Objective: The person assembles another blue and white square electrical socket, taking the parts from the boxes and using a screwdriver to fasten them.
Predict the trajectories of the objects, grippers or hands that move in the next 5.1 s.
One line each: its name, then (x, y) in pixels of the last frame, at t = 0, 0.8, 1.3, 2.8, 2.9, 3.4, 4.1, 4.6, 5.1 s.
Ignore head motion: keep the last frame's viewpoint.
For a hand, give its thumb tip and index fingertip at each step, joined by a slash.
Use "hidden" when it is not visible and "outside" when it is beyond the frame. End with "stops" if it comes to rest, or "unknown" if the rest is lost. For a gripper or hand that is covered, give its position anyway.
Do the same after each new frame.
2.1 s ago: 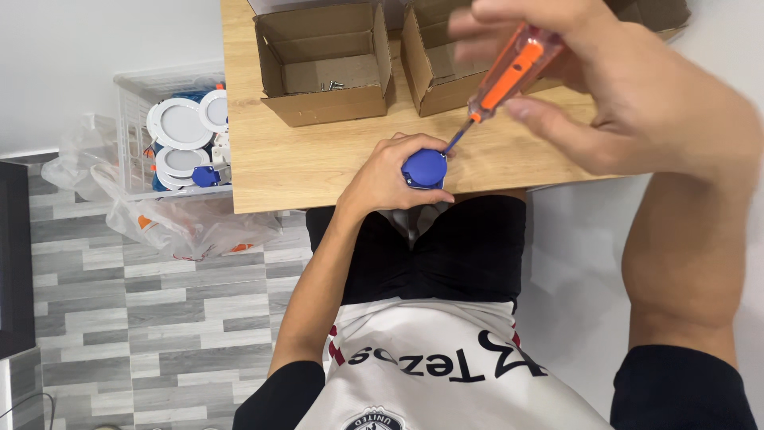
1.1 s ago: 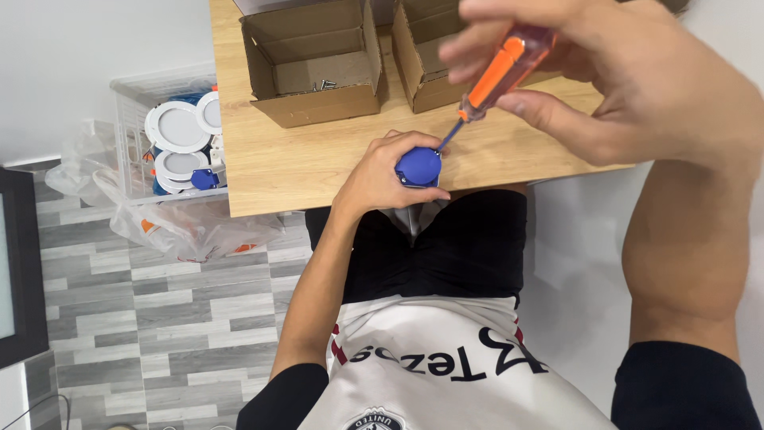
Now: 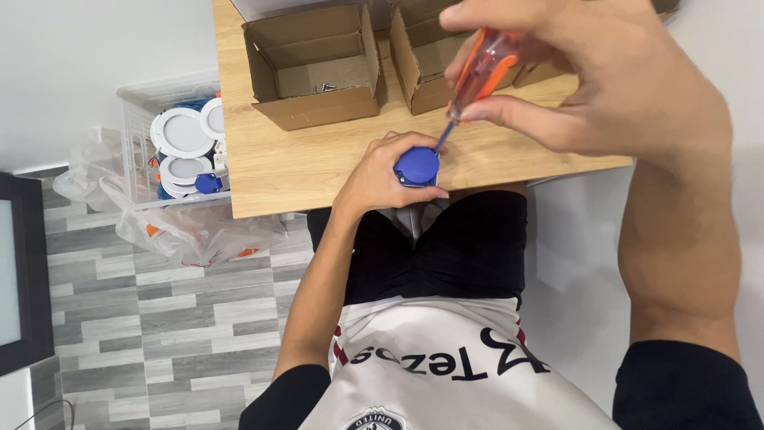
orange-handled screwdriver: (474, 81) (472, 90) (476, 86) (475, 85) (474, 82) (470, 90) (466, 90) (487, 85) outside
right hand: (464, 109)/(450, 20) (475, 110)/(444, 35) (414, 100)/(468, 23) (441, 102)/(461, 38) (431, 92)/(468, 45) (481, 107)/(434, 47) (418, 110)/(458, 59) (442, 101)/(480, 41) outside

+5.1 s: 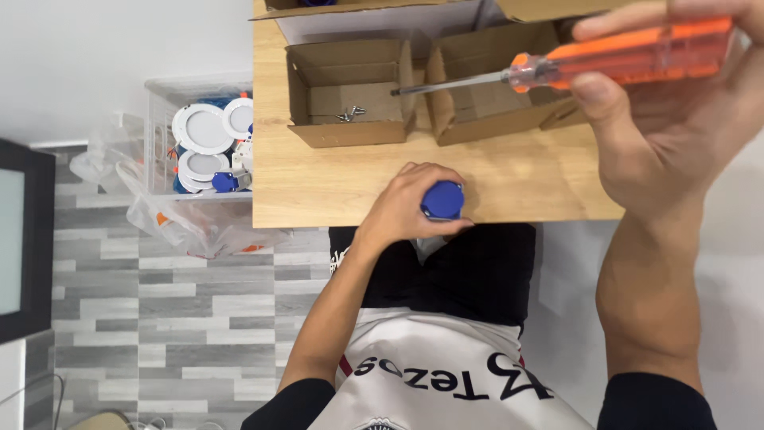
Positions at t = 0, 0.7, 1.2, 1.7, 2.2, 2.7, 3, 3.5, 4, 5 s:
orange-handled screwdriver: (573, 66) (447, 78) (445, 81) (488, 80) (546, 143) (523, 181) (514, 196) (520, 218) (575, 239) (563, 154)
small silver screw: hidden hidden (347, 85) (361, 81) (381, 125) (382, 178) (381, 194) (391, 214) (429, 243) (461, 168)
left hand: (469, 228)/(459, 184) (469, 212)/(446, 163) (467, 210)/(446, 165) (455, 207)/(436, 158) (383, 165)/(369, 145) (393, 181)/(392, 166) (394, 198)/(378, 188) (399, 222)/(389, 219) (428, 238)/(430, 227) (468, 226)/(469, 175)
right hand: (586, 62)/(682, 4) (456, 95)/(484, 65) (452, 93)/(484, 69) (518, 86)/(571, 61) (593, 155)/(657, 136) (569, 191)/(611, 173) (559, 204)/(598, 187) (558, 229)/(589, 220) (639, 255)/(603, 219) (565, 184)/(590, 99)

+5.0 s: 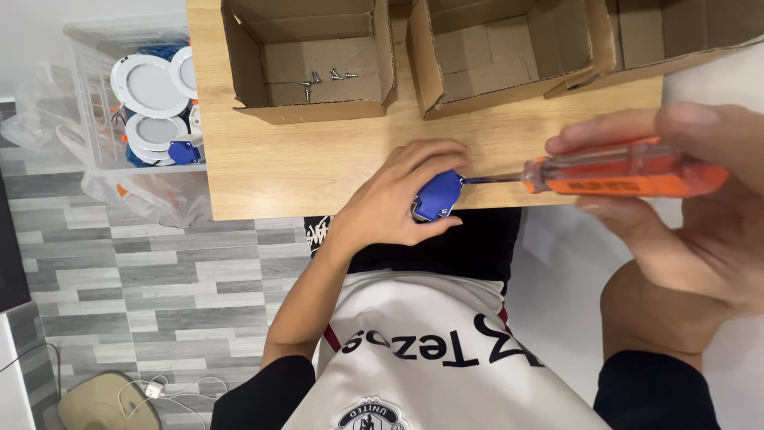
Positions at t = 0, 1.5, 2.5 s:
orange-handled screwdriver: (597, 172) (565, 185) (550, 187)
right hand: (592, 204)/(653, 107) (494, 169)/(620, 181) (467, 205)/(543, 135)

